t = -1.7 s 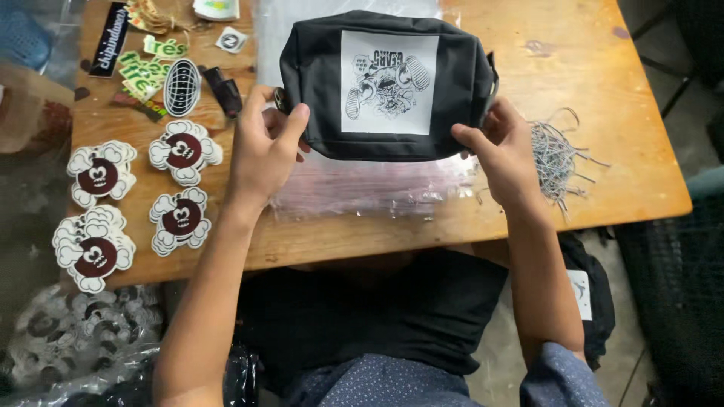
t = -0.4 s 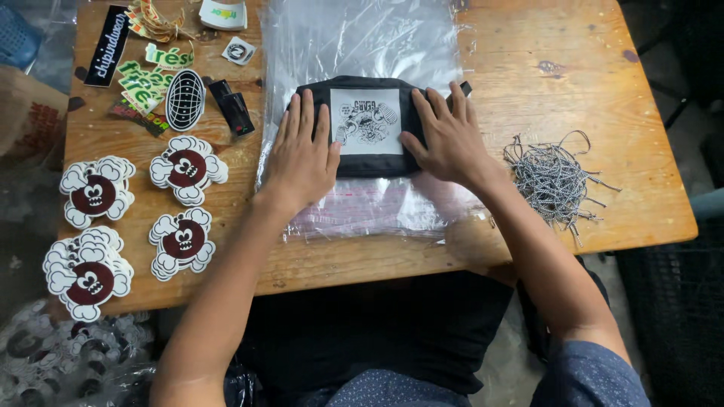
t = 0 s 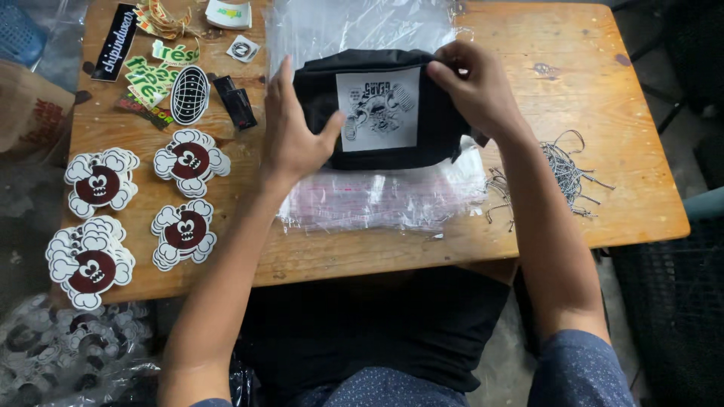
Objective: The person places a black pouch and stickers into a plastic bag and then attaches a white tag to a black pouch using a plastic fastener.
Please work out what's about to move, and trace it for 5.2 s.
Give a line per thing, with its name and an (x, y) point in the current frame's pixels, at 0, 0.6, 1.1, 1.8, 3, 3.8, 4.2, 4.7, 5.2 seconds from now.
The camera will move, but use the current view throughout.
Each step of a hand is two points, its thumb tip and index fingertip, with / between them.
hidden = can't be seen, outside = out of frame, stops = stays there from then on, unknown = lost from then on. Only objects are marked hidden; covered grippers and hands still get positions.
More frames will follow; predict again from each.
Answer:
black pouch with white printed patch: (379, 110) (405, 50) (394, 59) (375, 74) (388, 73) (394, 47) (382, 89) (373, 121) (373, 120)
left hand: (341, 111)/(288, 57) (327, 65)/(326, 49) (339, 86)/(341, 60) (341, 73)/(334, 83) (346, 83)/(356, 73) (308, 66)/(330, 44) (337, 71)/(336, 49) (344, 112)/(322, 102) (445, 122)/(435, 104)
right hand: (429, 66)/(436, 68) (331, 185)/(330, 95) (447, 56)/(473, 45) (388, 132)/(404, 83) (359, 172)/(354, 91) (459, 79)/(456, 86) (431, 122)/(435, 137) (416, 135)/(431, 163) (527, 126)/(524, 133)

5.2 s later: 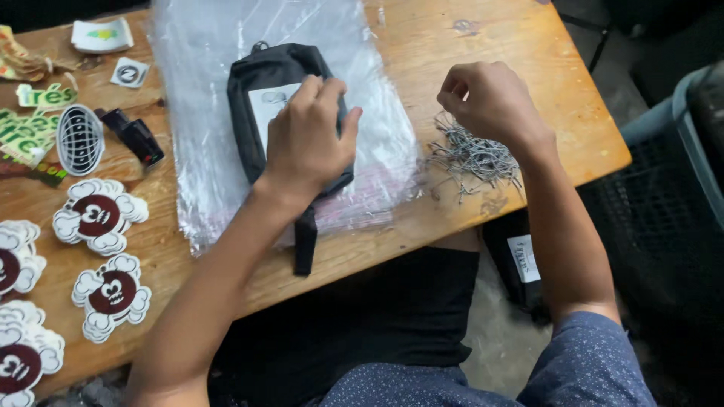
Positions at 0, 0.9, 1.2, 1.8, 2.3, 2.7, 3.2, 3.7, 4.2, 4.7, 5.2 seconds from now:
skull and crossbones tag: (97, 215) (97, 215) (97, 215) (97, 215) (97, 215) (88, 211) (187, 109) (275, 102) (273, 128) (270, 136) (271, 134)
black and white string: hidden (505, 86) (639, 28) (247, 58) (238, 62) (231, 64) (225, 67) (266, 91) (297, 109) (294, 117) (290, 120)
left hand: (357, 113)/(342, 96) (502, 117)/(506, 110) (507, 146)/(505, 157) (230, 199)/(228, 181) (40, 295)/(30, 287) (17, 289)/(3, 279) (170, 105)/(180, 119) (268, 104)/(276, 98) (284, 123)/(292, 111) (289, 127)/(295, 117) (280, 127)/(287, 113)
right hand: (448, 96)/(447, 103) (505, 89)/(505, 94) (628, 38)/(626, 54) (261, 77)/(272, 86) (100, 225)/(120, 191) (95, 200)/(115, 188) (230, 81)/(247, 103) (308, 88)/(305, 105) (303, 115)/(306, 132) (301, 113)/(308, 133) (296, 124)/(293, 109)

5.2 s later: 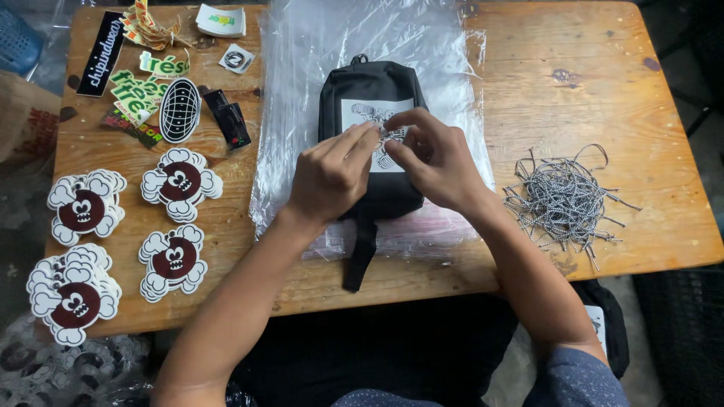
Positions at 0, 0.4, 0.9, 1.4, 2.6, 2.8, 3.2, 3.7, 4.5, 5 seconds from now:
skull and crossbones tag: (367, 149) (367, 147) (367, 145) hidden (380, 172) stops
black and white string: (382, 138) (393, 138) (397, 144) (391, 179) (387, 178) (391, 178) (390, 171) (398, 160) (399, 163) (386, 154)
left hand: (372, 142)/(382, 131) (375, 146)/(388, 134) (366, 153)/(385, 142) (358, 232)/(377, 206) (360, 153)/(359, 166) (364, 138)/(364, 155) (374, 149)/(375, 148) (373, 142)/(376, 138) (380, 143)/(387, 143) (375, 143)/(380, 144)
right hand: (388, 143)/(388, 127) (399, 132)/(392, 132) (413, 120)/(407, 125) (389, 189)/(391, 172) (403, 179)/(399, 181) (407, 182)/(397, 179) (401, 163)/(393, 164) (420, 135)/(406, 133) (402, 131)/(388, 126) (395, 135)/(388, 132)

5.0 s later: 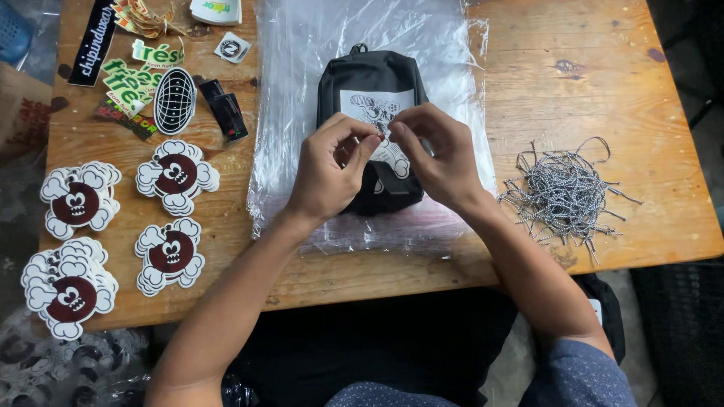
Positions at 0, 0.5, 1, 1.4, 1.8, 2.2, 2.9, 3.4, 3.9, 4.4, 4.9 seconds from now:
black and white string: (386, 145) (414, 177) (414, 176) (395, 162) (394, 158) (393, 157) (390, 157) (385, 156) (382, 156) (387, 166) (384, 163)
left hand: (375, 134)/(379, 135) (376, 137)/(379, 141) (377, 137)/(381, 140) (379, 141)/(385, 144) (381, 140)/(385, 143) (381, 141)/(387, 144) (383, 142)/(386, 149) (386, 142)/(390, 148) (375, 137)/(383, 143) stops
right hand: (395, 126)/(388, 123) (444, 164)/(440, 146) (438, 152)/(438, 149) (391, 135)/(389, 118) (392, 131)/(393, 123) (390, 126)/(390, 124) (385, 134)/(384, 134) (382, 145)/(380, 143) (391, 144)/(385, 146) (391, 139)/(377, 145) (385, 139)/(379, 143)

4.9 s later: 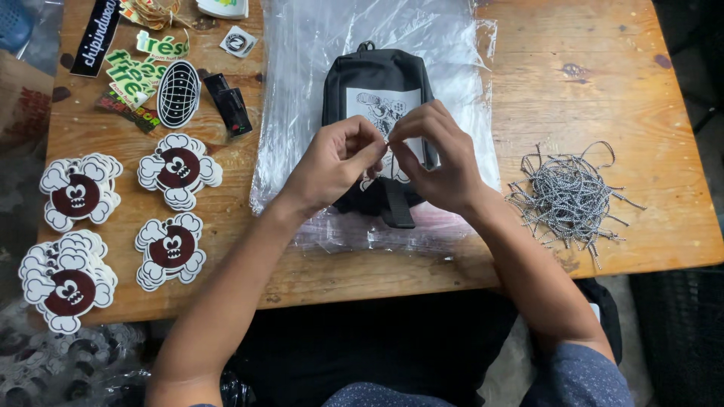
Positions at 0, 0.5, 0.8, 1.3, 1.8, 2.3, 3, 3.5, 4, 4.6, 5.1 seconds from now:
left hand: (388, 143)/(390, 146) (374, 141)/(377, 153) (371, 139)/(370, 165) (386, 142)/(392, 148) (390, 147)/(389, 156) (387, 140)/(394, 145) (391, 147)/(399, 151) (387, 139)/(390, 145) (384, 136)/(389, 145) (386, 137)/(392, 148) (382, 137)/(388, 142)

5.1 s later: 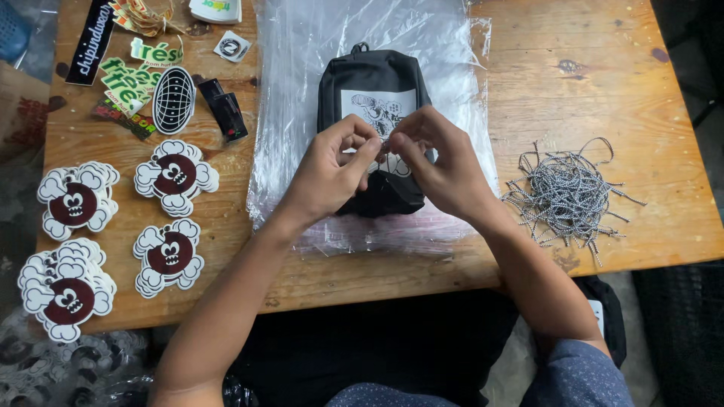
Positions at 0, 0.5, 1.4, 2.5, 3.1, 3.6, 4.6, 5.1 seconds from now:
black pouch with white printed patch: (374, 130) (374, 130) (374, 130) (374, 130) (374, 130) (368, 136) (369, 125) (437, 208)
skull and crossbones tag: (387, 165) (387, 165) hidden (379, 187) (360, 159) (377, 145) (362, 165) (461, 270)
black and white string: (385, 154) (384, 160) (388, 152) (378, 206) (359, 206) (364, 206) (377, 204) (458, 316)
left hand: (376, 141)/(382, 146) (373, 144)/(378, 145) (371, 140)/(375, 148) (381, 182)/(370, 181) (345, 187)/(332, 175) (327, 157)/(312, 149) (356, 150)/(341, 146) (471, 265)/(434, 264)
right hand: (392, 136)/(387, 135) (392, 146)/(395, 153) (413, 136)/(406, 138) (392, 184)/(396, 177) (366, 162)/(382, 160) (373, 144)/(389, 135) (436, 152)/(454, 121) (478, 267)/(479, 255)

